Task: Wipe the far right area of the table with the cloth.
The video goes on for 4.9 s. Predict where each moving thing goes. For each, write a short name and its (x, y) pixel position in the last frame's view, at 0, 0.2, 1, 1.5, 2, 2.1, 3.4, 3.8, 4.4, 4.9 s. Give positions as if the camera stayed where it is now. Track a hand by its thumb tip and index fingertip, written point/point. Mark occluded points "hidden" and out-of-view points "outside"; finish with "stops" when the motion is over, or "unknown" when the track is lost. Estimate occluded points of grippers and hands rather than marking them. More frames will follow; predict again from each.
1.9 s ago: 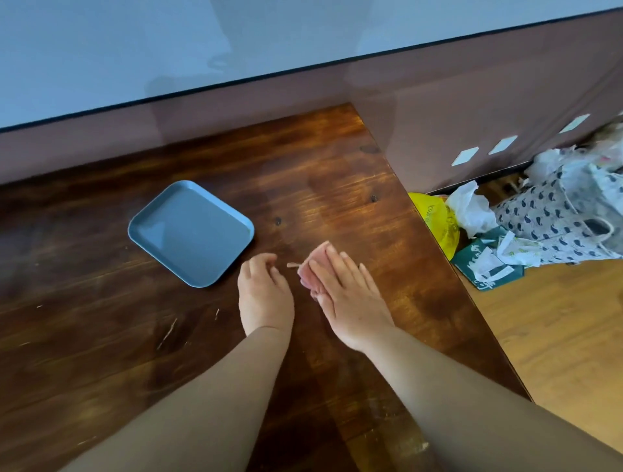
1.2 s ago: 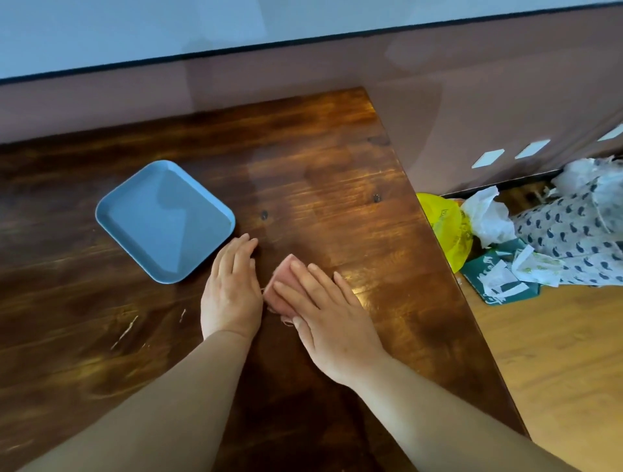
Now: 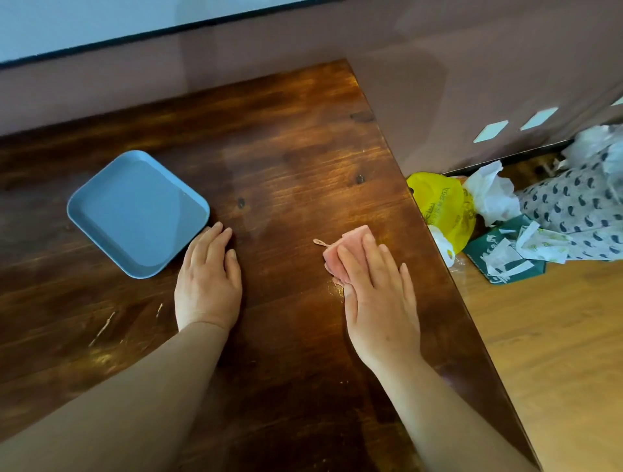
pink cloth: (348, 254) (386, 210) (392, 198) (352, 159) (296, 164) (271, 196) (229, 217) (231, 193) (222, 138) (214, 141)
left hand: (228, 252)/(225, 231) (227, 252)/(225, 232) (226, 254)/(200, 228) (229, 255)/(207, 229) (229, 256)/(210, 232) (229, 257)/(209, 231) (217, 258)/(210, 226) (224, 255)/(222, 228) (226, 174)/(219, 152) (234, 185)/(209, 156)
right hand: (350, 288)/(346, 245) (384, 236)/(395, 198) (382, 225)/(401, 184) (353, 184)/(359, 149) (295, 188)/(290, 151) (281, 225)/(267, 185) (246, 238)/(226, 211) (250, 215)/(229, 190) (229, 164)/(216, 132) (222, 160)/(210, 138)

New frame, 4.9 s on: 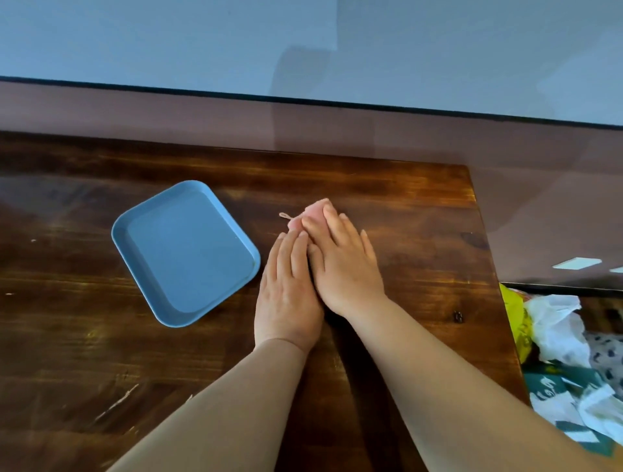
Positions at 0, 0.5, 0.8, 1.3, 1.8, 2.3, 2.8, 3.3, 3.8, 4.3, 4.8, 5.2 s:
pink cloth: (309, 217) (335, 168) (338, 177) (359, 167) (380, 173) (397, 176) (422, 171) (437, 174) (451, 188) (460, 199) (466, 219) (447, 225)
left hand: (313, 271)/(299, 233) (307, 269)/(304, 236) (308, 270)/(305, 239) stops
right hand: (311, 241)/(305, 211) (334, 184)/(337, 157) (340, 192)/(340, 164) (358, 181)/(364, 155) (374, 189)/(384, 161) (392, 190)/(404, 164) (416, 185)/(432, 160) (430, 189)/(449, 165) (447, 201)/(459, 178) (455, 214)/(470, 193) (456, 238)/(479, 211) (435, 247)/(454, 213)

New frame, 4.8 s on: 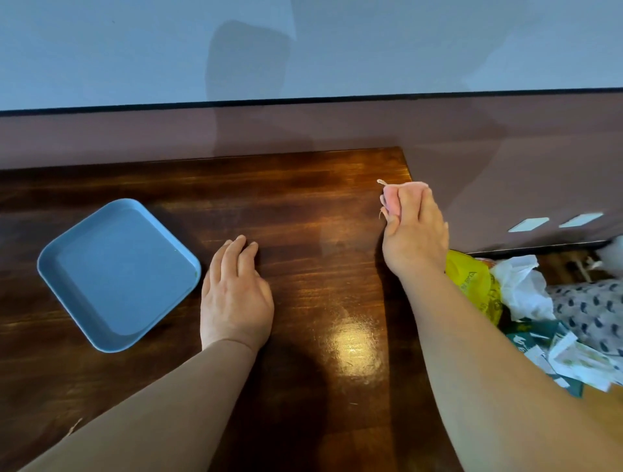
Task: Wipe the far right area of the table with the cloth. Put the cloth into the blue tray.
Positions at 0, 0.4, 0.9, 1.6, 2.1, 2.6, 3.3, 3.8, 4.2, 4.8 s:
pink cloth: (401, 198) (384, 206) (331, 226) (388, 237) (407, 170) (409, 181) (468, 391) hidden hidden hidden
left hand: (253, 273)/(248, 245) (253, 272)/(248, 245) (253, 272)/(248, 245) (252, 272)/(247, 246) (253, 274)/(248, 246) (253, 275)/(248, 249) (358, 381)/(342, 298) unknown
right hand: (395, 217)/(413, 188) (376, 229)/(389, 193) (333, 252)/(334, 212) (373, 261)/(398, 224) (404, 183)/(416, 166) (408, 190)/(421, 175) (483, 426)/(487, 357) unknown

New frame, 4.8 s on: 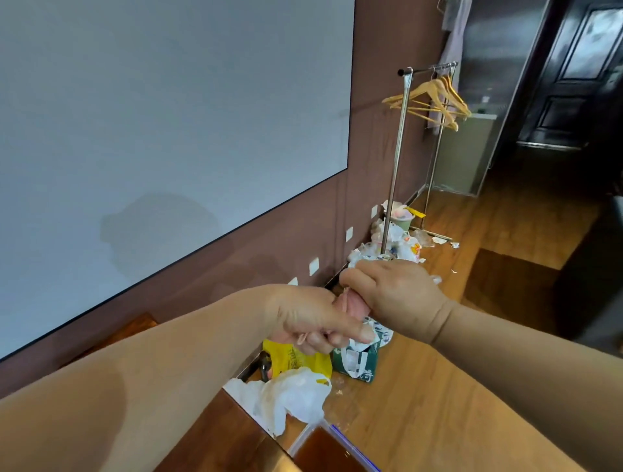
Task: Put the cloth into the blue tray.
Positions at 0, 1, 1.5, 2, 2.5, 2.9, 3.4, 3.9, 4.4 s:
pink cloth: (352, 306) (355, 296) (259, 311) outside outside outside outside outside outside
left hand: (370, 344)/(341, 336) (339, 282)/(347, 269) (272, 324)/(251, 314) outside outside outside outside outside outside
right hand: (361, 287)/(351, 281) (340, 327)/(343, 318) (276, 301)/(276, 301) outside outside outside outside outside outside

